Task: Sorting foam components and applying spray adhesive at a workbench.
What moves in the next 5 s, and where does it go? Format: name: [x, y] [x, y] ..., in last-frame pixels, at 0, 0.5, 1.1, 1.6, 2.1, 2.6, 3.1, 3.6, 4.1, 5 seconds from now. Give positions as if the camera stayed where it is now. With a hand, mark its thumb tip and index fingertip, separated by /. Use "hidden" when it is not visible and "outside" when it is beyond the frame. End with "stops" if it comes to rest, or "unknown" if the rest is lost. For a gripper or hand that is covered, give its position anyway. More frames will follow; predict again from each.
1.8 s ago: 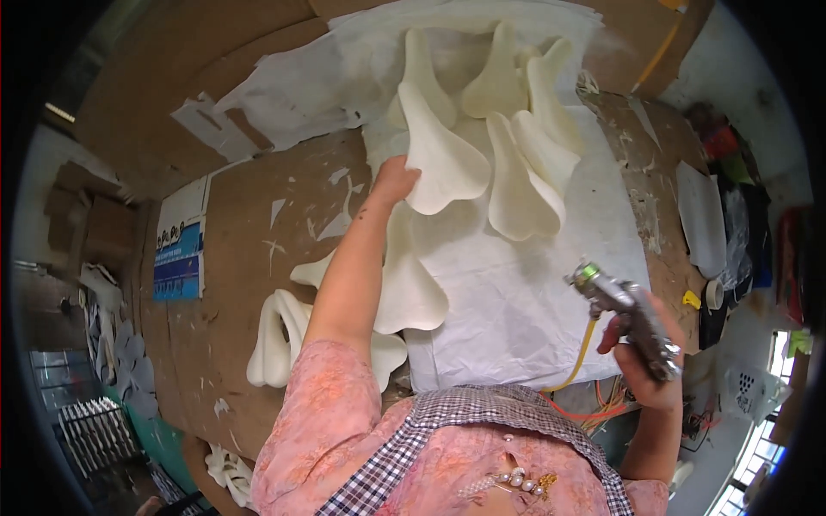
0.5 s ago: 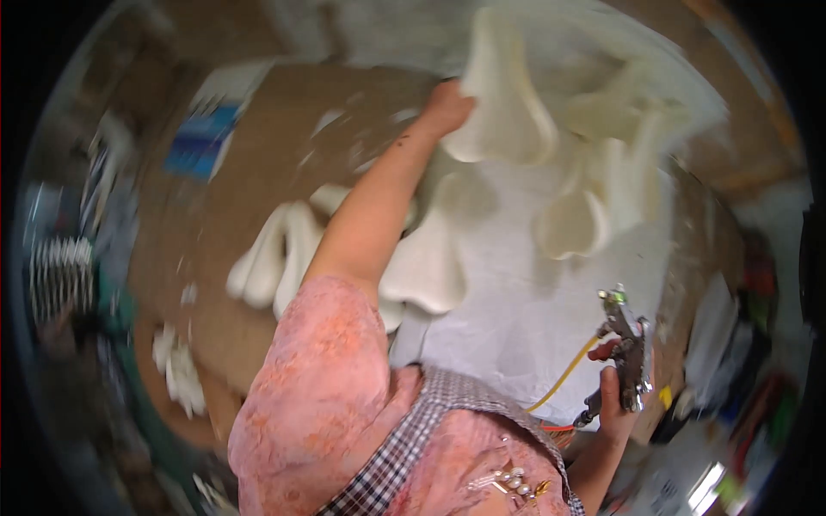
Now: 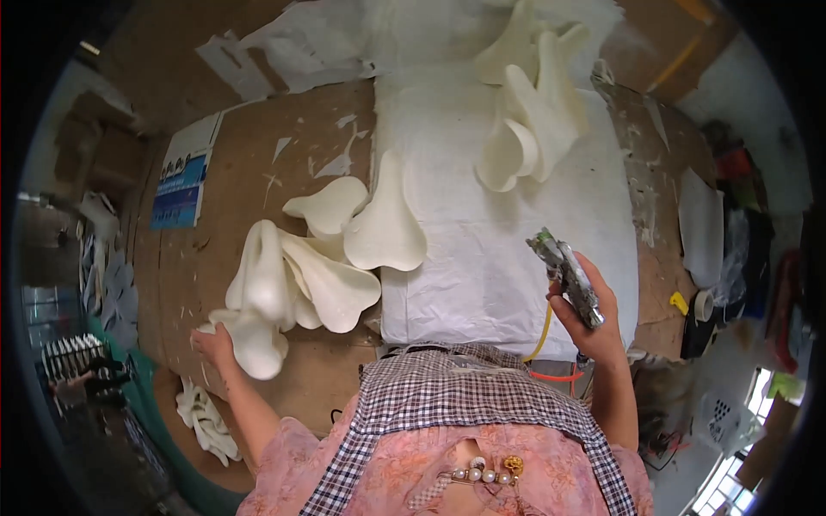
metal spray gun: [568, 277] [630, 359] [683, 383] [730, 301] [727, 281] [734, 284] [722, 279] [706, 259] [668, 237] [706, 194]
white foam saddle pad: [252, 343] [278, 360] stops
white foam saddle pad: [505, 155] [502, 154] [494, 199] [502, 176] [532, 147] [512, 146] [498, 156] [556, 137] [238, 325] [255, 331]
white foam saddle pad: [537, 123] [537, 123] [537, 123] [537, 123] [518, 111] [503, 104] [509, 125] [569, 109] [252, 301] [270, 311]
white foam saddle pad: [561, 93] [561, 93] [561, 93] [561, 93] [561, 93] [561, 93] [561, 93] [561, 93] [561, 93] [484, 87]
left hand: [220, 317]/[205, 320] [478, 182]/[465, 163] [462, 217]/[453, 210] [477, 205]/[464, 199] [516, 153]/[499, 152] [497, 152]/[464, 144] [491, 157]/[480, 144] [547, 144]/[535, 129] [228, 335]/[214, 336] [430, 113]/[424, 97]
right hand: [555, 301]/[567, 255] [605, 386]/[634, 339] [667, 412]/[687, 349] [720, 318]/[722, 271] [725, 302]/[718, 266] [723, 310]/[725, 261] [711, 295]/[716, 258] [697, 274]/[694, 248] [653, 257]/[654, 220] [699, 216]/[703, 185]

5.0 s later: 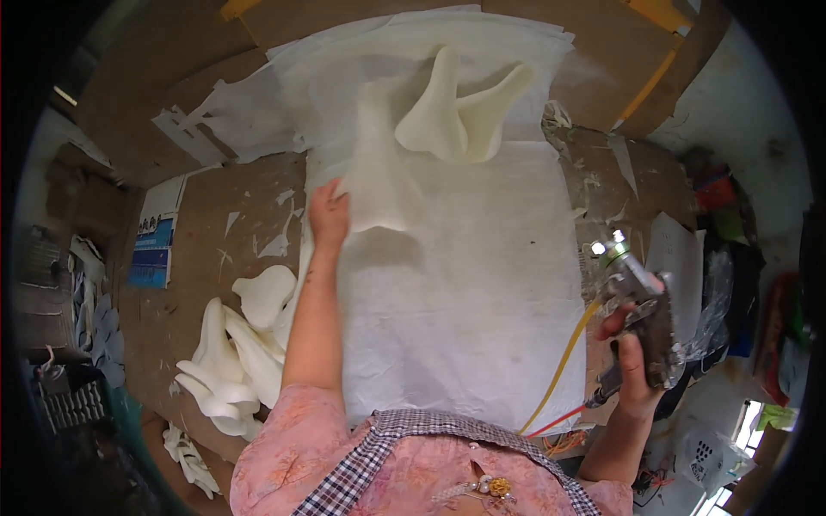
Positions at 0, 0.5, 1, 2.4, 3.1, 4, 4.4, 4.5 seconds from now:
metal spray gun: [640, 310] [635, 279] [662, 262] [607, 397] [526, 308] [526, 308] hidden hidden
white foam saddle pad: [379, 174] [428, 123] [414, 139] [301, 184] outside [130, 483] hidden hidden
white foam saddle pad: [432, 116] [420, 102] [406, 88] [363, 192] [226, 505] [115, 497] hidden hidden
white foam saddle pad: [488, 116] [488, 116] [488, 116] [401, 190] [216, 503] [134, 503] hidden hidden
left hand: [345, 197]/[338, 179] [396, 128]/[394, 116] [387, 141]/[383, 122] [340, 194]/[353, 189] outside/[225, 512] outside [241, 435]/[256, 427] [240, 430]/[257, 423]
right hand: [624, 339]/[646, 284] [621, 307]/[638, 260] [647, 299]/[659, 255] [597, 426]/[609, 355] [364, 288]/[372, 271] [133, 420]/[127, 399] [310, 233]/[317, 230] [300, 256]/[311, 258]

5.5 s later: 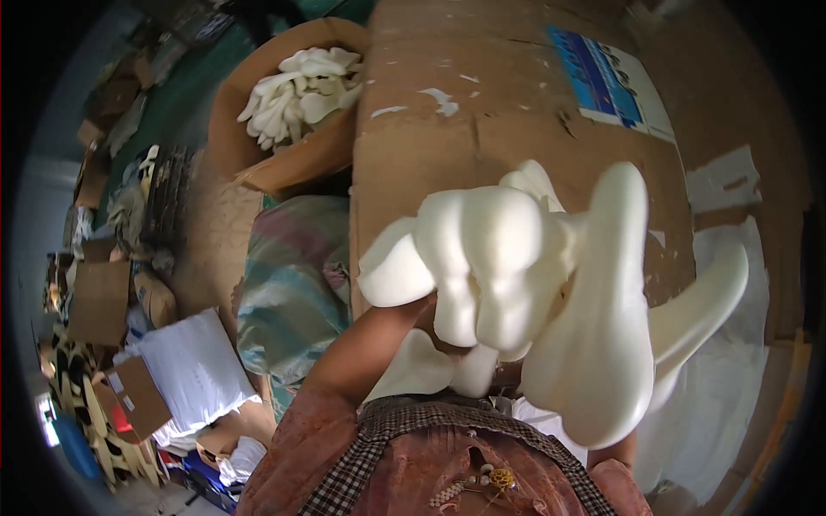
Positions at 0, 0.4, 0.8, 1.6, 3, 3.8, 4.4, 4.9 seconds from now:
green striped woven sack: [294, 284] [294, 284] [294, 284] [294, 284] [294, 284] [294, 284] [294, 284] [282, 316]
white foam saddle pad: [394, 264] [365, 282] [176, 69] hidden hidden hidden hidden hidden
white foam saddle pad: [448, 258] [411, 276] hidden hidden hidden hidden hidden hidden
white foam saddle pad: [503, 258] [434, 255] hidden hidden hidden hidden hidden hidden
white foam saddle pad: [600, 322] [545, 306] hidden hidden hidden hidden hidden hidden
white foam saddle pad: [416, 368] [416, 368] [416, 368] [416, 368] [416, 368] [216, 195] hidden hidden
white foam saddle pad: hidden hidden [527, 330] [527, 330] [527, 330] [276, 99] hidden hidden
left hand: [417, 245]/[463, 233] [381, 209]/[420, 206] [163, 101]/[185, 91] [350, 141]/[352, 146] [356, 335]/[352, 312] [197, 190]/[177, 172] [304, 371]/[319, 376] [165, 351]/[172, 347]
right hand: [584, 286]/[574, 264] [535, 282]/[530, 250] outside [561, 256]/[564, 246] [526, 293]/[520, 257] [403, 94]/[413, 53] [419, 388]/[415, 377] [273, 274]/[262, 255]

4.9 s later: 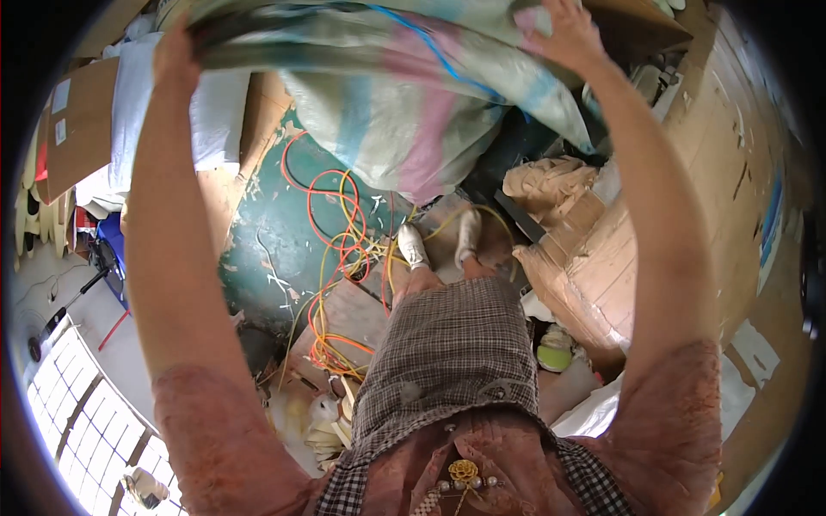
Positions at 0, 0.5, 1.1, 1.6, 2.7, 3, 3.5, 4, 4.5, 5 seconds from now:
green striped woven sack: [400, 84] [373, 91] [406, 118] [410, 104] [379, 88] stops
stack of white foam pads: hidden hidden hidden [333, 77] [306, 131] [275, 120] [309, 206] [350, 163] [369, 150] [380, 159]
bunch of white foam pads: hidden hidden hidden hidden hidden [392, 99] [401, 134] [425, 137] [418, 123] [422, 133]
left hand: [184, 12]/[198, 17] [216, 83]/[196, 97] [341, 170]/[332, 135] [368, 109]/[364, 107] [329, 145]/[290, 112] [295, 128]/[245, 115] [254, 212]/[256, 185] [293, 143]/[316, 126] [364, 110]/[369, 124] [381, 150]/[372, 136]
right hand: [524, 38]/[533, 8] [447, 163]/[451, 162] [433, 103]/[418, 87] [409, 76]/[399, 76] [357, 120]/[347, 118] [431, 116]/[432, 114] [405, 116]/[416, 91] [439, 119]/[439, 102] [406, 100]/[419, 108] [401, 128]/[422, 109]

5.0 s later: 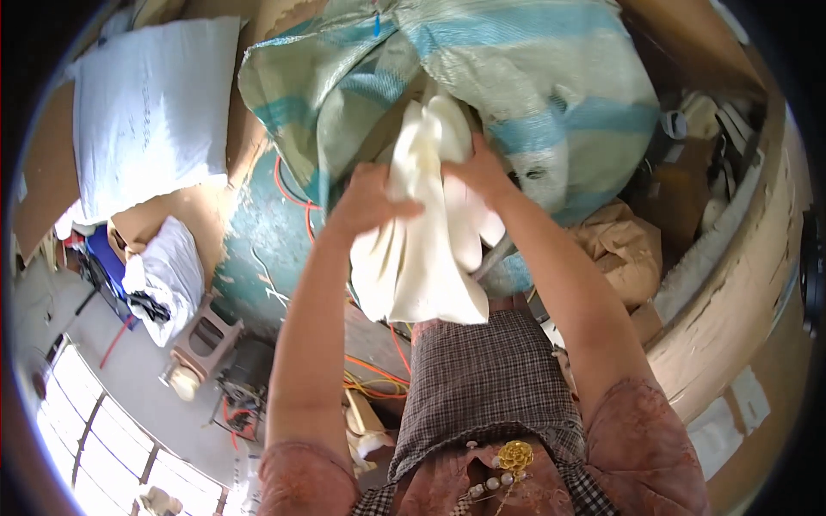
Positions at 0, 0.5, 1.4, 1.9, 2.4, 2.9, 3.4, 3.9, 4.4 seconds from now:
green striped woven sack: [465, 110] [465, 110] [465, 110] [465, 110] [465, 110] [465, 110] [512, 166] [447, 162] [470, 176]
stack of white foam pads: [416, 232] outside outside outside outside outside hidden hidden hidden
bunch of white foam pads: [467, 181] [698, 456] outside outside [592, 511] outside hidden hidden hidden
left hand: [415, 211]/[401, 180] [513, 500]/[565, 485] outside outside outside/[611, 505] [639, 462]/[649, 452] [439, 227]/[430, 195] [183, 104]/[167, 95] [427, 133]/[425, 142]
right hand: [439, 167]/[465, 136] [605, 470]/[691, 368] outside outside [595, 512]/outside outside [480, 411]/[481, 387] outside [551, 81]/[558, 80]

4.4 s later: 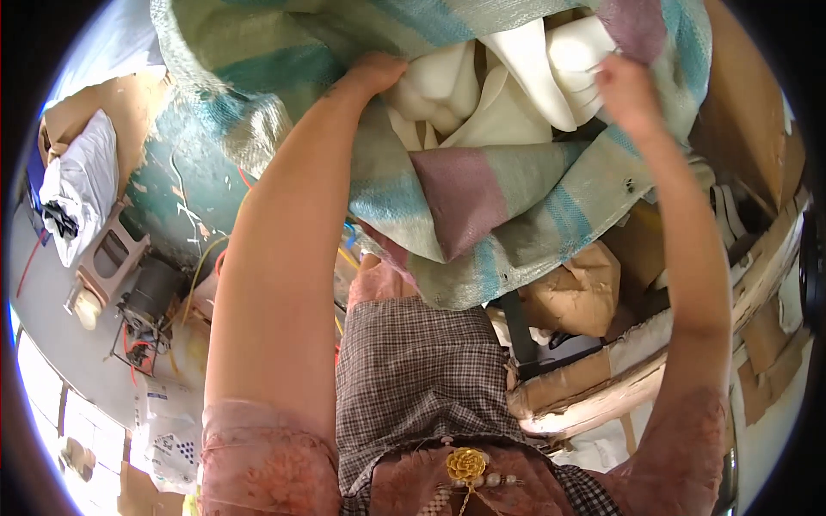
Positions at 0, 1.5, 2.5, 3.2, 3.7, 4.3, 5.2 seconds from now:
green striped woven sack: [452, 135] [508, 124] [508, 124] [530, 110] [623, 215] [681, 148] [681, 148]
stack of white foam pads: [578, 64] [629, 120] [608, 181] [627, 179] [623, 415] outside [529, 492]
stack of white foam pads: [436, 88] [488, 107] [513, 99] [558, 132] [614, 456] outside outside
left hand: [412, 64]/[402, 74] [476, 115]/[468, 100] [498, 70]/[473, 38] [552, 130]/[521, 79] [591, 322]/[591, 116] outside/[616, 488] [522, 492]/[551, 491]
right hand: [594, 74]/[601, 77] [661, 63]/[651, 47] [640, 124]/[626, 117] [619, 113]/[617, 98] [655, 411]/[712, 344] outside [545, 499]/[546, 491]

